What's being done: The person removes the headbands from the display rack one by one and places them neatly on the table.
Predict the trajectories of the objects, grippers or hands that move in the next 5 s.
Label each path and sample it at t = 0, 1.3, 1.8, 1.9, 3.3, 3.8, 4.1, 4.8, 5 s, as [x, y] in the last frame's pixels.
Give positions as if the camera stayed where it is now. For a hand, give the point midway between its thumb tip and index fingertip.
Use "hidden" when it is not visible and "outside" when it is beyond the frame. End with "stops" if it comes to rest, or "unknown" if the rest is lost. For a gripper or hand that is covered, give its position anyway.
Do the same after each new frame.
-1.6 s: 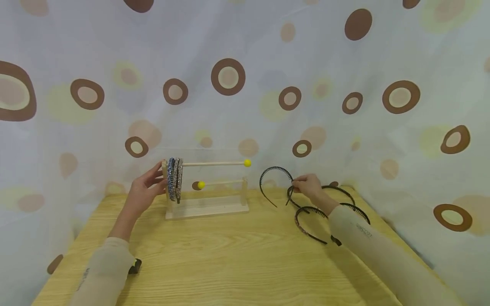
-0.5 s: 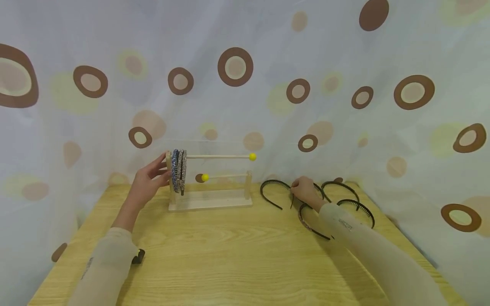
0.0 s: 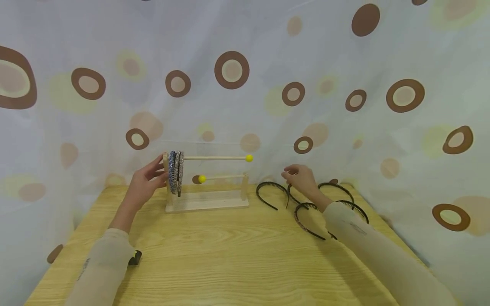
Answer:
silver rhinestone headband: [181, 173] [181, 173] [181, 171] [181, 171] [213, 137] [228, 133] [237, 132] [275, 178] [279, 191]
right hand: [286, 172] [192, 177] [189, 183] [190, 182] [224, 155] [244, 148] [256, 147] [296, 182] [299, 192]

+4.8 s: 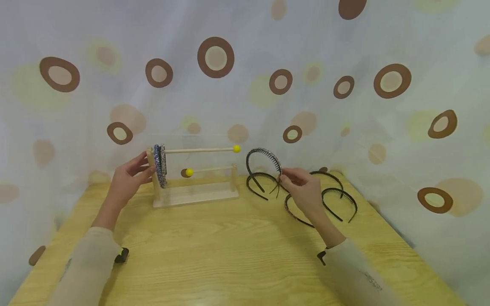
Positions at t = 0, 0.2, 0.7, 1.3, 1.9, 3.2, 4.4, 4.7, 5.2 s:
silver rhinestone headband: [263, 169] [267, 183] [271, 200] [265, 204] [261, 207] stops
right hand: [284, 172] [288, 183] [291, 193] [287, 197] [282, 203] [196, 171] [170, 170] [165, 170] [171, 165]

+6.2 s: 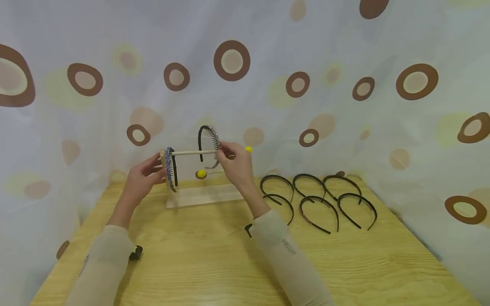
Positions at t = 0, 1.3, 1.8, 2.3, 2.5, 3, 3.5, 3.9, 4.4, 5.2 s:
pale rhinestone headband: [209, 146] [253, 167] [241, 180] [240, 187] [241, 187] stops
blue rhinestone headband: [171, 168] [171, 168] [171, 168] [171, 168] [171, 168] [171, 168] [171, 168] [171, 168] [120, 171] [123, 170]
wooden display rack with yellow knobs: [207, 178] [173, 180] [165, 179] stops
left hand: [172, 161] [135, 167] [128, 166] stops
right hand: [225, 147] [274, 161] [261, 169] [259, 176] [259, 175] [259, 170] [220, 166] [173, 176] [137, 186] [142, 181]

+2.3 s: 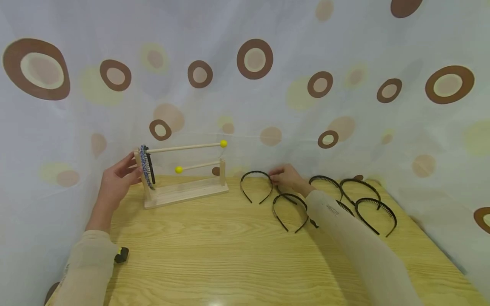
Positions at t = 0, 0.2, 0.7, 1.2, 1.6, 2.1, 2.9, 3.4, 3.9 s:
blue rhinestone headband: [147, 167] [147, 167] [147, 167] [147, 167] [147, 167] [147, 164] [149, 163] [154, 144] [167, 120]
right hand: [275, 175] [274, 175] [276, 170] [238, 163] [192, 172] [159, 180] [162, 175] [174, 157] [189, 137]

